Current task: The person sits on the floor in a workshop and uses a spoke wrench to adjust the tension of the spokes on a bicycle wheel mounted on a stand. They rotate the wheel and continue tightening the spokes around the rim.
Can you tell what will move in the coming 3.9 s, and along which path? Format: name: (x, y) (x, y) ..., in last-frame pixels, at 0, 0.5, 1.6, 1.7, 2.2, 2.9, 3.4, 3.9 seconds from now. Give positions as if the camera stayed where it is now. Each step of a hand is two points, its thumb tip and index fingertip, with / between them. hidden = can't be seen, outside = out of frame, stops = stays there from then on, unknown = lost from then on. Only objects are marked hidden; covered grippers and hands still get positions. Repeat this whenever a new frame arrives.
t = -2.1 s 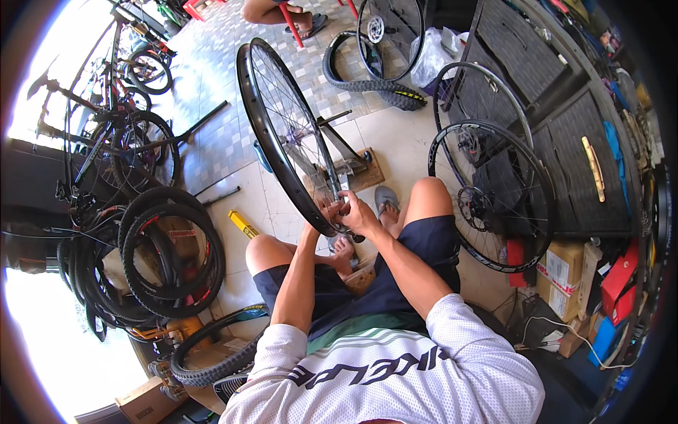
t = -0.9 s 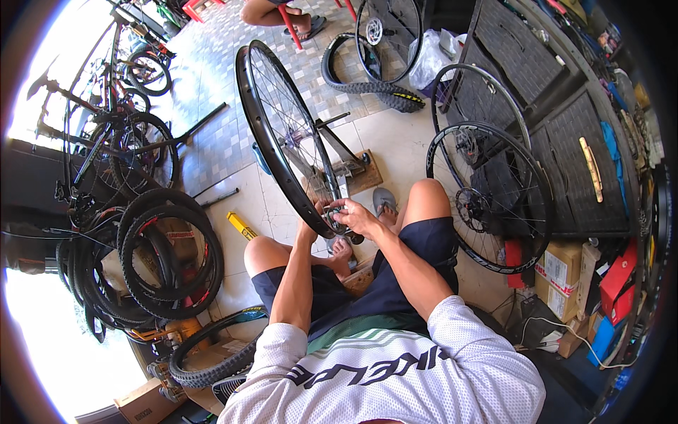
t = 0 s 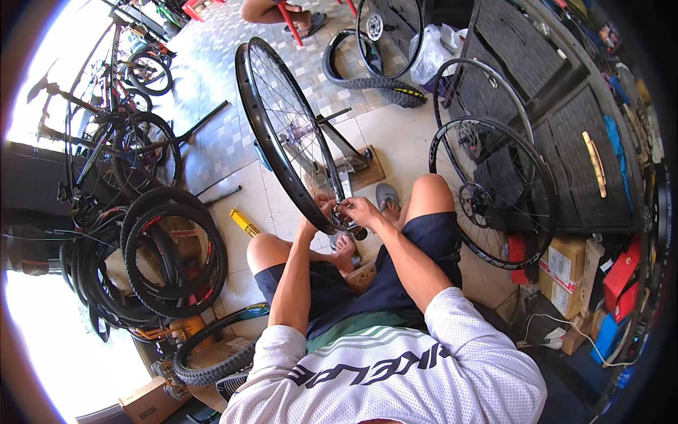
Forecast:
right hand: (336, 210)/(337, 207) (337, 213)/(342, 187) (335, 211)/(340, 185) (334, 212)/(337, 185) (336, 215)/(339, 186) (344, 203)/(351, 201) (337, 211)/(341, 210) (333, 215)/(343, 200)

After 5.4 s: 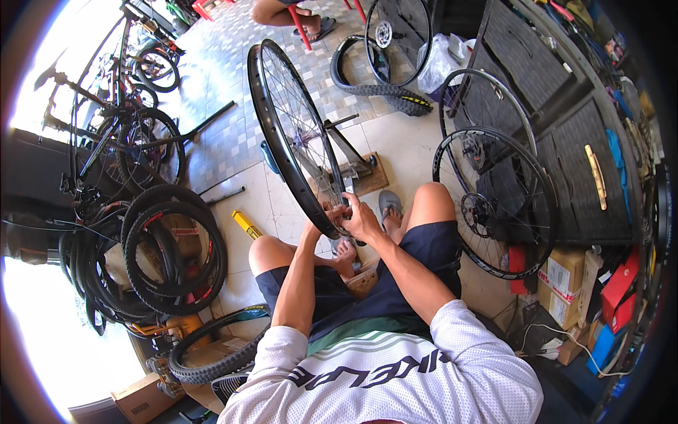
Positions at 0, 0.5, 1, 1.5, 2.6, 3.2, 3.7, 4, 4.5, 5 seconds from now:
left hand: (343, 206)/(337, 213) (339, 204)/(341, 201) (341, 203)/(340, 203) (342, 200)/(336, 206) (349, 206)/(342, 210) (342, 208)/(336, 210) (344, 205)/(334, 215) (342, 198)/(337, 212) (346, 201)/(345, 201) (342, 200)/(339, 203)
right hand: (338, 218)/(346, 193) (341, 214)/(342, 216) (345, 214)/(349, 213) (342, 218)/(348, 197) (345, 215)/(354, 192) (340, 216)/(346, 194) (343, 216)/(348, 212) (349, 213)/(352, 214) (348, 214)/(353, 214) (343, 213)/(342, 215)

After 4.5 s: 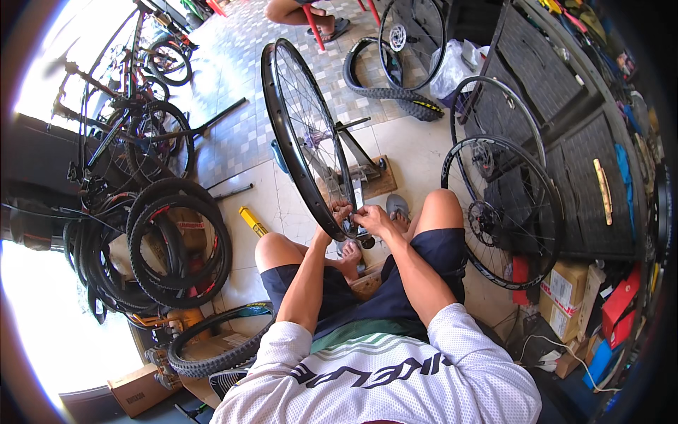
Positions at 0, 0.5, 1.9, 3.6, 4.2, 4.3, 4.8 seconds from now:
left hand: (350, 204)/(349, 204) (347, 203)/(343, 206) (354, 213)/(350, 212) (345, 208)/(340, 212) stops
right hand: (351, 217)/(357, 217) (347, 216)/(346, 218) (353, 217)/(358, 197) (344, 228)/(352, 208) (345, 220)/(350, 196) (347, 222)/(351, 196) (350, 220)/(354, 194)

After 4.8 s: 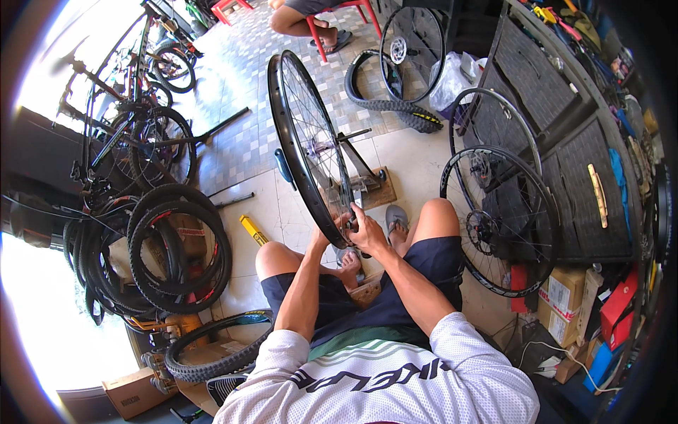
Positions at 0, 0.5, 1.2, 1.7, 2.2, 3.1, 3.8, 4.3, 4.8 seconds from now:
left hand: (349, 215)/(342, 224) (343, 210)/(342, 224) (347, 214)/(347, 216) (345, 215)/(344, 214) (350, 213)/(349, 212) (353, 217)/(345, 223) (349, 214)/(345, 223) (344, 204)/(343, 220) (345, 212)/(346, 210)
right hand: (350, 228)/(354, 202) (345, 231)/(352, 204) (355, 222)/(360, 220) (349, 225)/(355, 227) (349, 223)/(352, 220) (347, 229)/(354, 206) (346, 230)/(353, 204) (344, 231)/(351, 209) (351, 221)/(355, 222)

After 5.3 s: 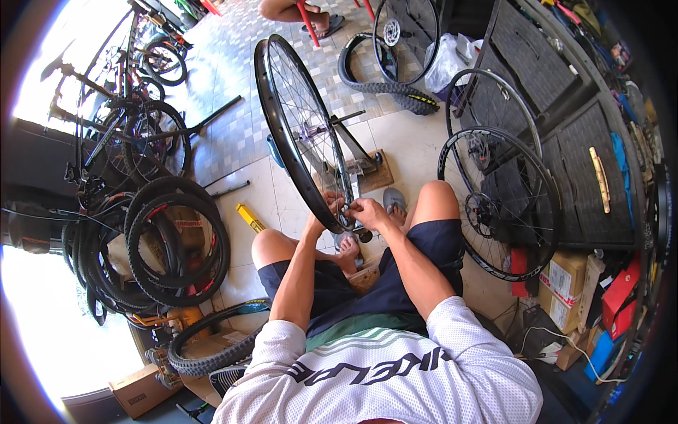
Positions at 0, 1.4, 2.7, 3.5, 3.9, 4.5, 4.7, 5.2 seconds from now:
left hand: (343, 197)/(341, 198) (342, 200)/(337, 212) (341, 203)/(335, 211) (328, 197)/(333, 208) (343, 198)/(345, 197) (342, 199)/(340, 200) (341, 199)/(339, 201) (349, 209)/(337, 207)
right hand: (344, 212)/(350, 211) (340, 214)/(346, 192) (344, 213)/(343, 197) (340, 216)/(344, 213) (351, 202)/(353, 204) (344, 210)/(344, 209) (341, 216)/(346, 204) (342, 215)/(347, 194)

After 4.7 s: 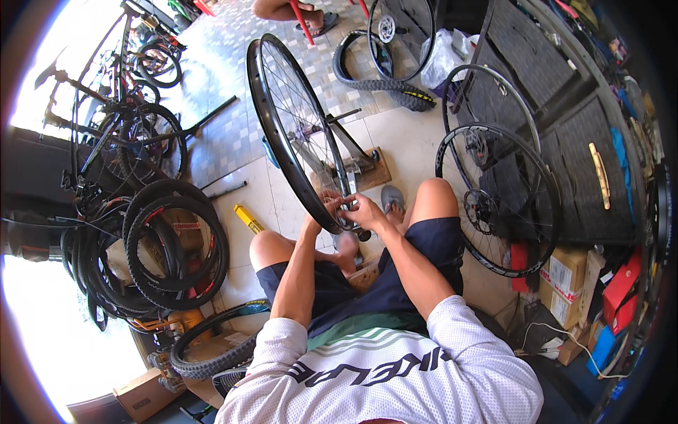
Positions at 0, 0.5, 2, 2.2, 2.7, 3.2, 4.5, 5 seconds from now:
left hand: (342, 196)/(339, 197) (350, 206)/(338, 203) (340, 198)/(340, 196) (341, 199)/(339, 199) (343, 197)/(338, 195) (344, 199)/(337, 209) (342, 203)/(337, 211) (325, 190)/(334, 189)
right hand: (342, 213)/(347, 201) (343, 212)/(348, 191) (353, 200)/(358, 199) (350, 205)/(356, 204) (342, 215)/(350, 198) (344, 209)/(347, 187) (341, 216)/(349, 188) (342, 209)/(338, 199)

